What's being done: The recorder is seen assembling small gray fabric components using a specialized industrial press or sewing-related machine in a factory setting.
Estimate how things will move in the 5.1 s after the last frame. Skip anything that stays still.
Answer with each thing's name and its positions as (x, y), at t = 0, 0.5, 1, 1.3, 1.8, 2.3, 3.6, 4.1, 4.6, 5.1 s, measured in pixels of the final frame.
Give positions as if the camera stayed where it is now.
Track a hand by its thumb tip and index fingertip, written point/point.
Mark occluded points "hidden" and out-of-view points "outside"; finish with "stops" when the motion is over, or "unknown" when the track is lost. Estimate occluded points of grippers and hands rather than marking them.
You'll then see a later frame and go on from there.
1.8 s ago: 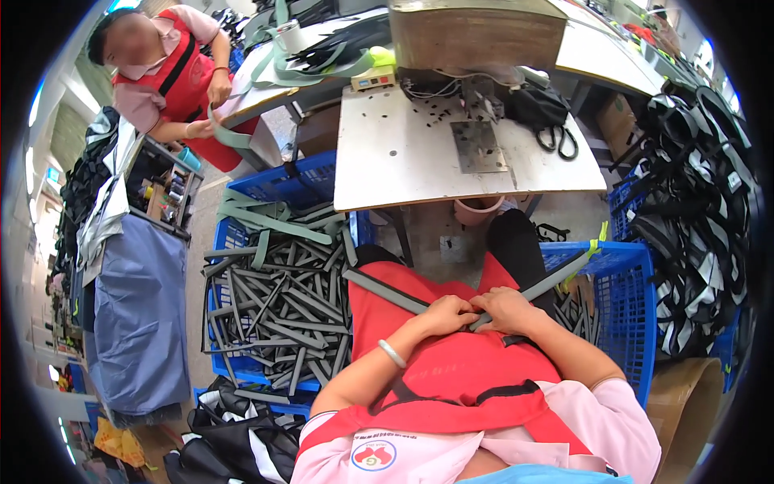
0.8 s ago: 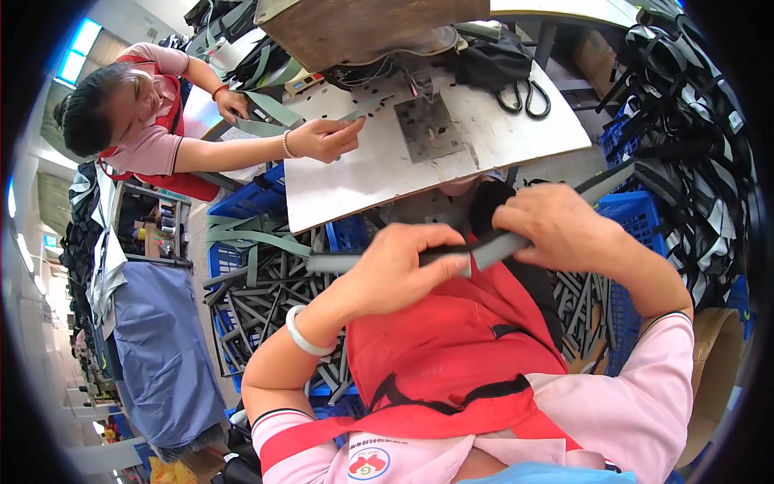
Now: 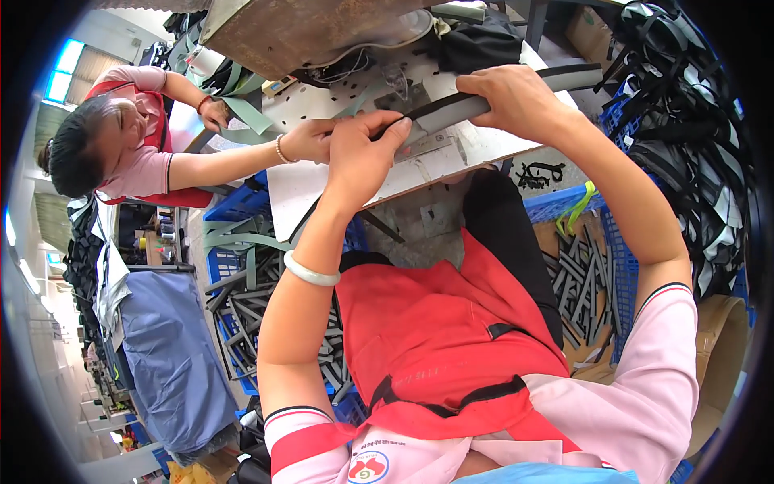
chain of gray and black fabric strips: (411, 125) (406, 112) (411, 210) (413, 216) (434, 215) (412, 181) (369, 164) (389, 259) (442, 216) (414, 125)
bunch of short gray fabric strips: hidden hidden (460, 204) (519, 175) (533, 174) (524, 128) (503, 98) (484, 241) (520, 144) (496, 88)
left hand: (408, 124)/(408, 126) (401, 111)/(403, 114) (433, 157)/(428, 158) (415, 195)/(419, 205) (428, 224)/(424, 183) (404, 189)/(411, 189) (389, 128)/(393, 124) (420, 204)/(424, 205) (429, 214)/(434, 229) (402, 128)/(400, 126)
right hand: (477, 115)/(470, 90) (467, 101)/(453, 75) (427, 254)/(416, 244) (451, 230)/(448, 209) (513, 205)/(513, 163) (513, 166)/(500, 103) (500, 125)/(488, 93) (463, 260)/(454, 235) (522, 195)/(515, 125) (490, 132)/(492, 69)

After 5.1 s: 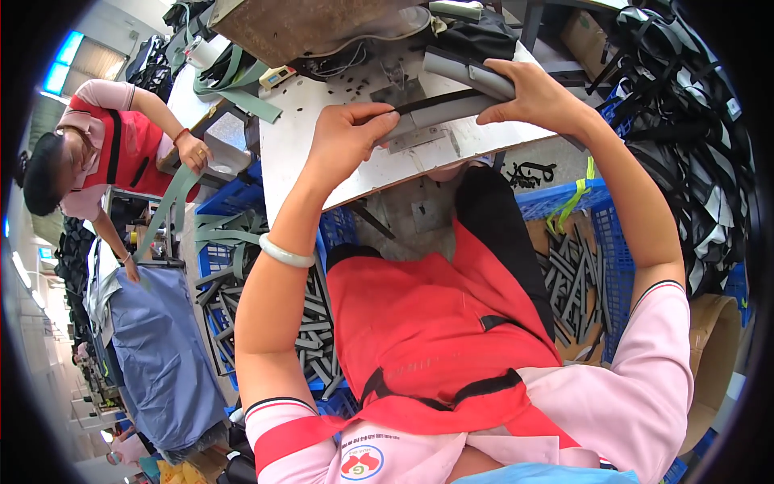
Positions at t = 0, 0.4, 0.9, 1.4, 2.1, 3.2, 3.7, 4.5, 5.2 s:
chain of gray and black fabric strips: (409, 116) (402, 107) (370, 190) (390, 207) (403, 116) (396, 97) (395, 97) (359, 108) (404, 197)
bunch of short gray fabric strips: (490, 82) (487, 74) (479, 122) (496, 146) (507, 87) (495, 71) (498, 70) (512, 65) (569, 277)
left hand: (397, 118)/(395, 117) (390, 105)/(391, 105) (394, 128)/(391, 127) (391, 182)/(396, 200) (387, 119)/(384, 118) (377, 98)/(379, 102) (374, 97)/(377, 100) (352, 102)/(357, 104) (392, 197)/(397, 198)
right hand: (483, 124)/(486, 65) (474, 109)/(478, 55) (485, 162)/(479, 128) (482, 167)/(482, 138) (493, 117)/(494, 69) (483, 97)/(484, 54) (483, 97)/(482, 54) (498, 91)/(500, 57) (588, 217)/(590, 195)

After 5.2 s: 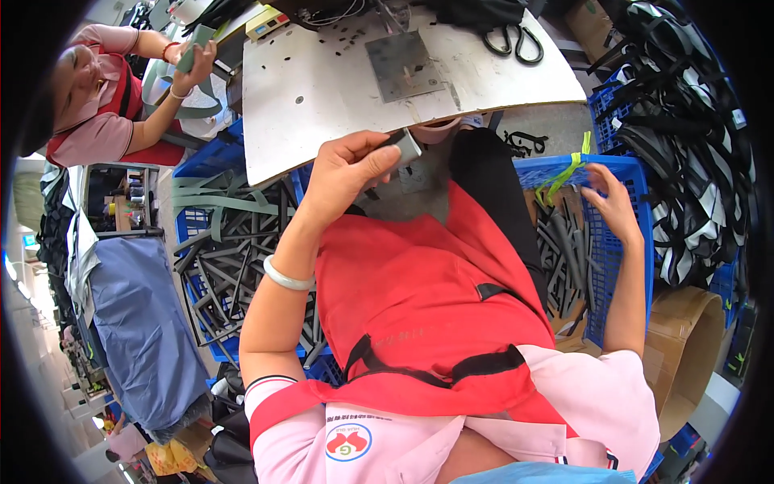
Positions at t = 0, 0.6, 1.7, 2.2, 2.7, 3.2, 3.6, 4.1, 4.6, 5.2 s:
chain of gray and black fabric strips: (399, 149) (395, 190) (388, 185) (386, 196) (389, 194) (422, 217) (367, 258) (376, 244) (374, 245) (363, 259)
black-handled scissors: (512, 38) (512, 38) (567, 98) (439, 219) (444, 217) (521, 58) stops
left hand: (387, 148)/(391, 150) (401, 192)/(407, 188) (389, 184)/(399, 180) (398, 198)/(409, 194) (401, 202)/(410, 198) (425, 213)/(434, 216) (446, 232)/(446, 224) (182, 255)/(166, 188) (124, 273)/(114, 207) (161, 270)/(156, 226)
right hand: (585, 190)/(588, 168) (524, 66)/(542, 65) (590, 119)/(589, 104) (465, 256)/(473, 192) (457, 251)/(468, 209) (525, 78)/(526, 53) (408, 260)/(392, 241) (403, 228)/(397, 230) (404, 224)/(406, 236) (377, 235)/(383, 243)

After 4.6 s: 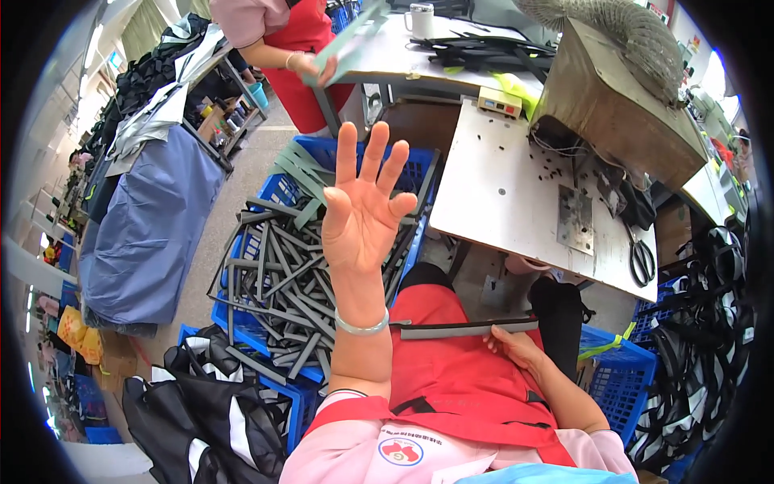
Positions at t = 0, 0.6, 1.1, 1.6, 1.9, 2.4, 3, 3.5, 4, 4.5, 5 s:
chain of gray and black fabric strips: (460, 329) (442, 334) (462, 330) (467, 333) (469, 332) (493, 351) (547, 369) (582, 290) (590, 228) (588, 217) (533, 271)
left hand: (313, 195)/(346, 126) (355, 233)/(384, 192) (454, 297)/(455, 292) (454, 294)/(455, 290) (455, 293)/(455, 291) (472, 351)/(472, 350) (546, 363)/(549, 366) (583, 288)/(578, 278) (595, 229)/(588, 226) (593, 217)/(585, 214) (576, 230)/(566, 227)
right hand: (495, 327)/(487, 337) (469, 324)/(463, 332) (479, 326)/(469, 323) (481, 333)/(472, 324) (483, 332)/(473, 324) (579, 338)/(571, 338) (547, 382)/(549, 355) (600, 302)/(609, 286) (614, 246)/(622, 234) (609, 234)/(615, 216) (576, 296)/(574, 274)

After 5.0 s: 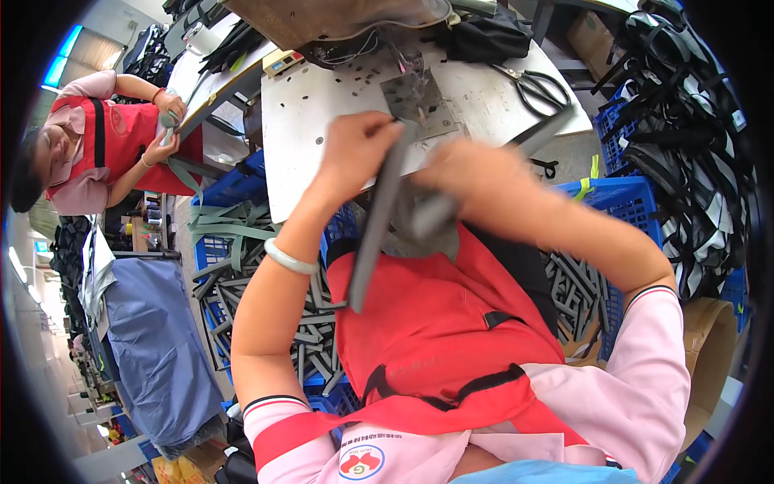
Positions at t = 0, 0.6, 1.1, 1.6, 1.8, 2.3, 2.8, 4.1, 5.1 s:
chain of gray and black fabric strips: (385, 200) (422, 149) (420, 105) (411, 89) (370, 159) (408, 202) (422, 123) (405, 221) (430, 112)
bunch of short gray fabric strips: (502, 160) (535, 122) (527, 84) (515, 72) (513, 109) (513, 150) (526, 87) (467, 210) (543, 74)
left hand: (403, 125)/(396, 128) (409, 166)/(412, 176) (404, 107)/(405, 109) (399, 92)/(404, 98) (393, 120)/(393, 122) (407, 194)/(404, 212) (401, 126)/(400, 134) (442, 149)/(437, 153) (417, 109)/(416, 112)
right hand: (453, 193)/(429, 173) (510, 133)/(503, 106) (510, 93)/(499, 69) (500, 81)/(491, 56) (504, 129)/(495, 104) (503, 170)/(494, 142) (525, 110)/(521, 61) (447, 225)/(435, 214) (546, 100)/(549, 75)

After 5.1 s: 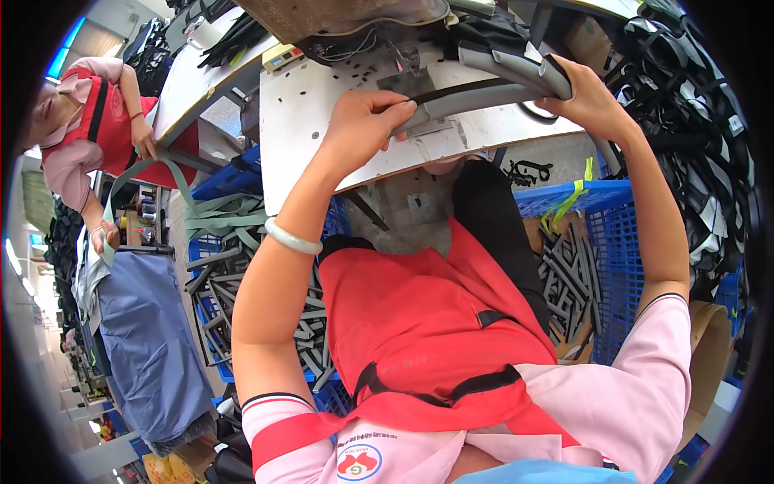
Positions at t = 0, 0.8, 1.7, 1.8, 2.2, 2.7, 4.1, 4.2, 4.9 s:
chain of gray and black fabric strips: (426, 109) (374, 90) (388, 285) (380, 283) (411, 316) (454, 303) (450, 297) (451, 297) (453, 289)
bunch of short gray fabric strips: (538, 75) (553, 55) hidden hidden hidden hidden hidden hidden hidden
left hand: (413, 105)/(412, 109) (381, 77)/(387, 81) (477, 279)/(478, 271) (475, 282)/(477, 274) (389, 273)/(388, 274) (445, 308)/(447, 299) (439, 293)/(438, 286) (439, 292)/(438, 285) (444, 293)/(447, 283)
right hand: (540, 100)/(544, 76) (547, 80)/(556, 65) (419, 280)/(403, 261) (428, 290)/(403, 281) (470, 321)/(462, 308) (521, 238)/(513, 228) (510, 227)/(508, 220) (511, 226)/(509, 220) (531, 240)/(530, 253)

